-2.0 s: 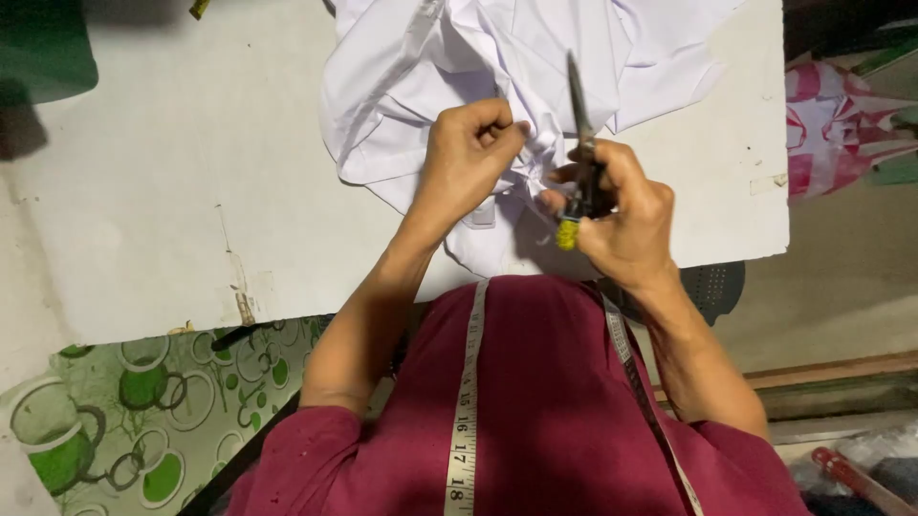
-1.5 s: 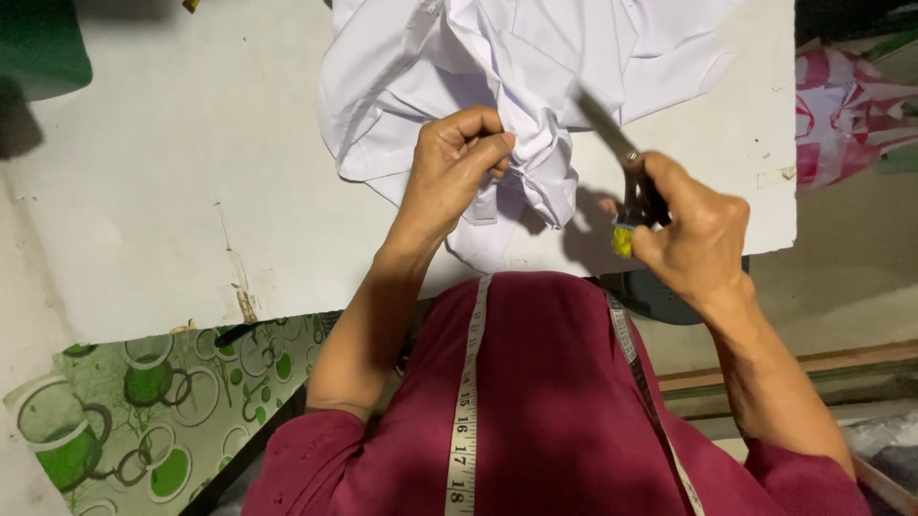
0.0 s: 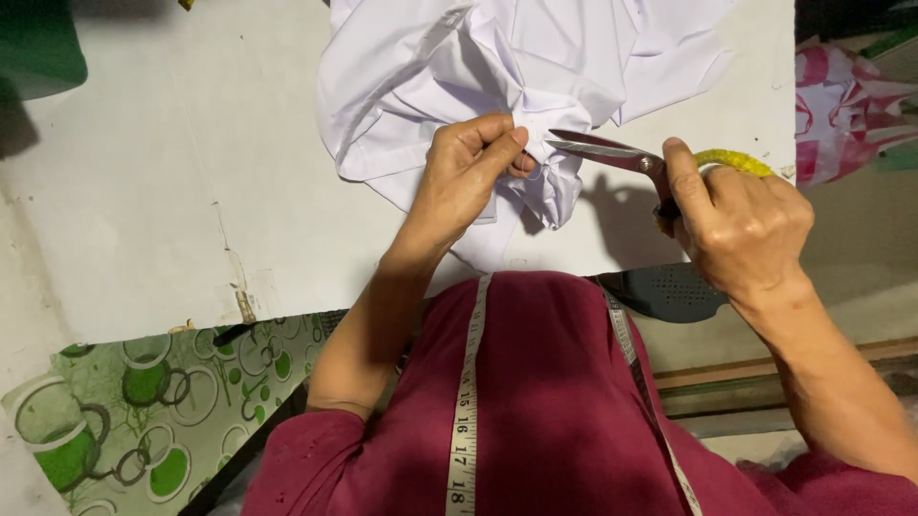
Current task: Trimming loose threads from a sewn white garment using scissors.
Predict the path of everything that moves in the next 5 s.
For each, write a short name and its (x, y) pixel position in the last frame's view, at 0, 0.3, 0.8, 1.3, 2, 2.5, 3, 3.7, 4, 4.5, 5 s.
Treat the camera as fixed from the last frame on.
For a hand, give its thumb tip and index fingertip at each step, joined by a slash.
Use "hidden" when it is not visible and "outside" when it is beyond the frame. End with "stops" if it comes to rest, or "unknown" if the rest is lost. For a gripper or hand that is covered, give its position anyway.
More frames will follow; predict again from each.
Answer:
scissors with yellow-wrapped handle: (648, 165) (640, 168) (629, 177) (626, 175) (612, 125) (729, 79) (598, 202) (596, 191) (599, 188) (663, 85) (617, 228)
white garment: (509, 92) (507, 91) (511, 92) (511, 91) (519, 78) (525, 73) (524, 76) (527, 77) (525, 77) (531, 83) (516, 81)
left hand: (524, 132)/(532, 154) (522, 133)/(530, 155) (529, 132)/(533, 164) (530, 134)/(539, 161) (537, 121)/(561, 96) (560, 99)/(566, 112) (545, 104)/(550, 115) (545, 109)/(549, 123) (554, 136)/(550, 125) (498, 22)/(521, 28) (548, 104)/(558, 112)
right hand: (697, 169)/(672, 143) (682, 175)/(664, 147) (681, 204)/(650, 158) (680, 217)/(648, 157) (576, 160)/(604, 131) (653, 133)/(719, 82) (573, 237)/(595, 221) (579, 222)/(597, 211) (616, 239)/(601, 200) (612, 142)/(654, 98) (602, 306)/(593, 259)

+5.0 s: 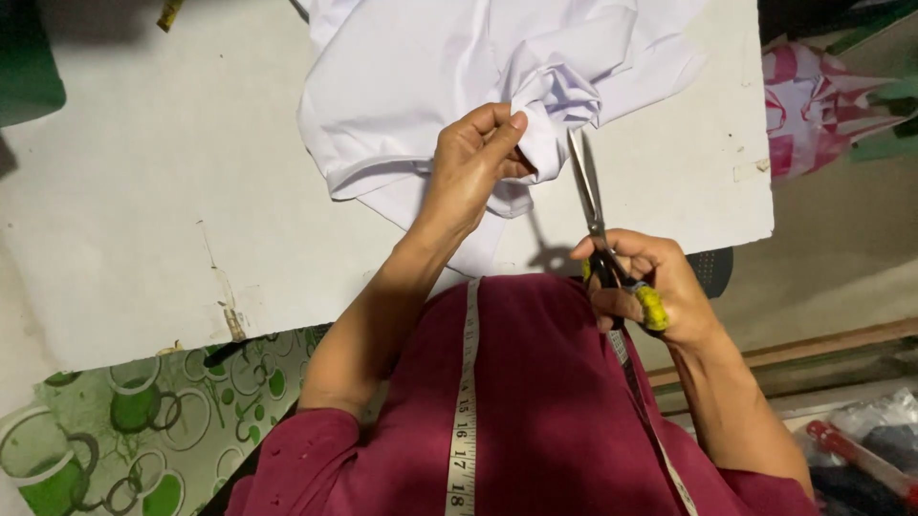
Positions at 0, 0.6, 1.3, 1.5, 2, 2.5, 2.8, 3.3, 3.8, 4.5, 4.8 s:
scissors with yellow-wrapped handle: (597, 229) (580, 237) (580, 234) (582, 233) (579, 234) (582, 235) (581, 233) (578, 235) stops
left hand: (523, 112)/(533, 119) (533, 127)/(537, 138) (534, 126)/(538, 138) (532, 124)/(536, 136) (535, 128)/(537, 141) (538, 128)/(539, 145) (548, 135)/(548, 151) (542, 137)/(539, 155) stops
right hand: (587, 306)/(576, 261) (576, 303)/(566, 265) (580, 302)/(565, 264) (581, 300)/(568, 263) (579, 302)/(565, 264) (580, 302)/(566, 264) (581, 302)/(567, 264) (565, 296)/(564, 269) (550, 293)/(559, 277) (559, 304)/(559, 276) (559, 299)/(560, 273)

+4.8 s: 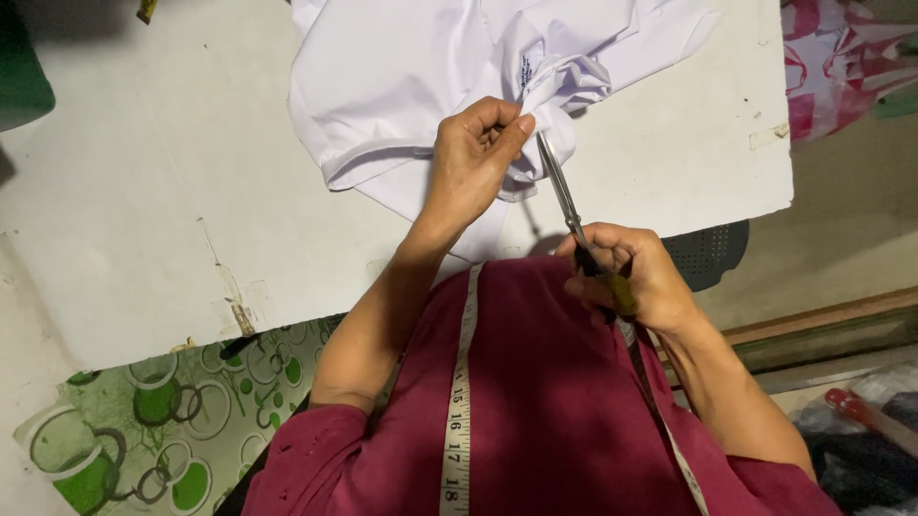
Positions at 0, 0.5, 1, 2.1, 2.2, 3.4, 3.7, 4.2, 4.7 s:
scissors with yellow-wrapped handle: (574, 224) (577, 224) (578, 221) (576, 221) (574, 220) (648, 108) (577, 30) (613, 134) (636, 81)
left hand: (531, 119)/(532, 133) (534, 120)/(534, 139) (538, 121)/(536, 142) (537, 125)/(536, 146) (537, 125)/(537, 144) (523, 124)/(507, 147) (498, 151)/(510, 146) (513, 115)/(509, 107) (529, 132)/(518, 114)
right hand: (561, 286)/(562, 259) (568, 289)/(565, 261) (563, 285)/(563, 254) (561, 282)/(562, 251) (559, 281)/(561, 251) (583, 168)/(625, 101) (556, 90)/(567, 38) (552, 175)/(605, 131) (570, 131)/(605, 102)

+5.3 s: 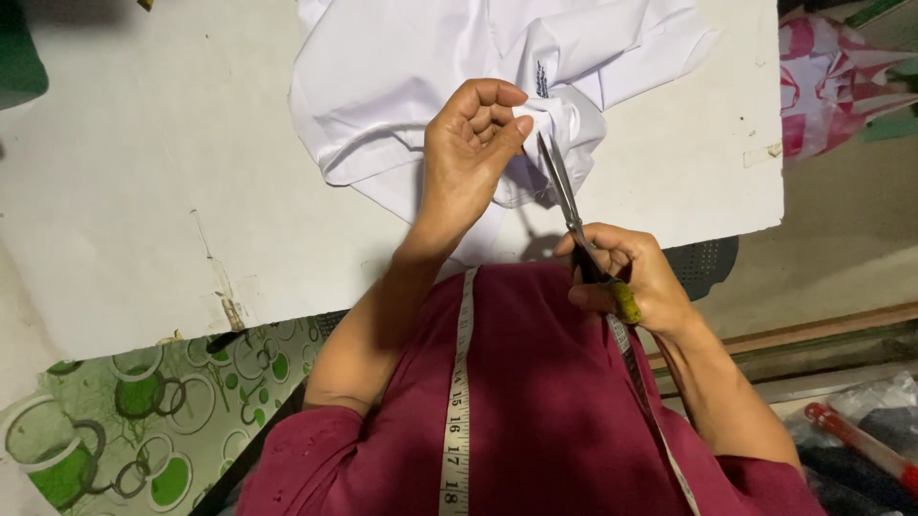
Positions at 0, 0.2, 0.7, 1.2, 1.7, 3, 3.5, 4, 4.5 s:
scissors with yellow-wrapped handle: (574, 226) (572, 227) (574, 222) (574, 219) (642, 169) (649, 91) (613, 96) (636, 90) (603, 225)
left hand: (528, 120)/(524, 102) (529, 122)/(524, 105) (532, 129)/(532, 114) (536, 132)/(533, 118) (533, 132)/(532, 105) (552, 144)/(536, 112) (552, 140)/(533, 115) (552, 136)/(536, 109) (527, 119)/(517, 89)
right hand: (567, 297)/(559, 257) (563, 295)/(557, 259) (562, 291)/(558, 251) (559, 286)/(557, 248) (583, 217)/(618, 175) (573, 141)/(621, 111) (561, 136)/(607, 112) (567, 128)/(621, 105) (609, 312)/(578, 242)

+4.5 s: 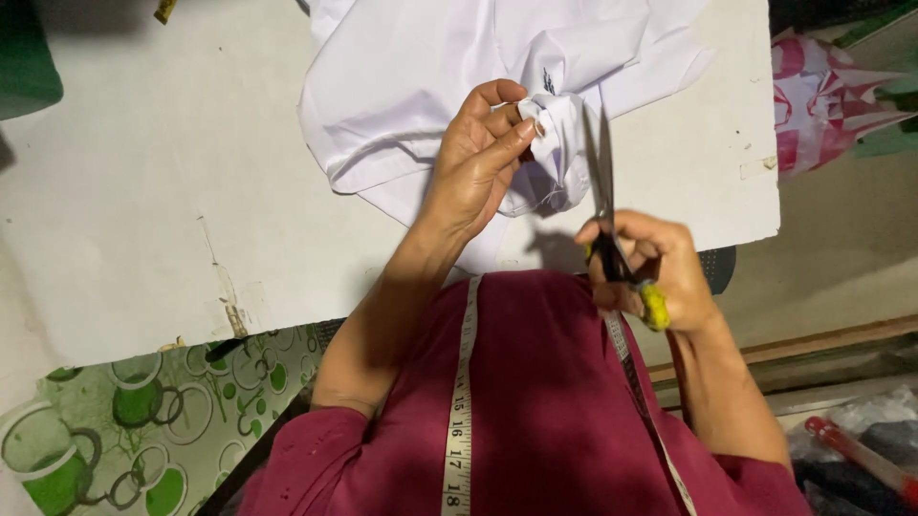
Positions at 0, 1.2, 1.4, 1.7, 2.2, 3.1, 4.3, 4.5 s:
scissors with yellow-wrapped handle: (605, 226) (579, 234) (584, 234) (585, 236) (588, 242) (590, 224) (605, 220) (616, 213)
left hand: (531, 125)/(521, 96) (539, 134)/(532, 104) (542, 134)/(531, 104) (540, 133)/(532, 103) (546, 141)/(541, 106) (550, 135)/(531, 112) (552, 138)/(533, 116) (555, 137)/(538, 118)
right hand: (612, 311)/(581, 244) (580, 300)/(563, 269) (587, 300)/(568, 271) (595, 284)/(567, 273) (594, 295)/(572, 276) (564, 268)/(590, 239) (581, 250)/(607, 239) (623, 264)/(621, 223)

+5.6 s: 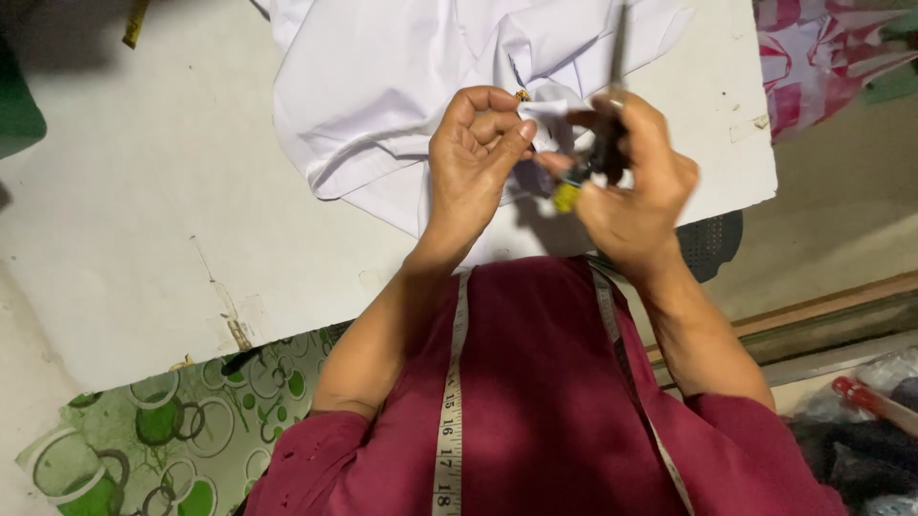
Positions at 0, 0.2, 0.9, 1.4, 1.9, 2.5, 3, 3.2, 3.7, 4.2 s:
scissors with yellow-wrapped handle: (612, 106) (665, 21) (592, 18) (602, 21) (539, 128) (648, 28) (611, 8) outside outside (601, 66)
left hand: (531, 126)/(514, 110) (497, 115)/(484, 99) (432, 91)/(468, 113) (507, 117)/(509, 119) (514, 108)/(522, 106) (498, 96)/(512, 96) (539, 136)/(524, 149) (516, 146)/(521, 137) (517, 135)/(515, 114) (543, 92)/(533, 137)
right hand: (535, 155)/(598, 98) (606, 72)/(643, 39) (533, 104)/(564, 65) (536, 109)/(568, 68) (519, 127)/(538, 105) (548, 101)/(612, 56) (537, 93)/(577, 57) (562, 67)/(600, 33) (557, 53)/(602, 8) (564, 99)/(601, 75)

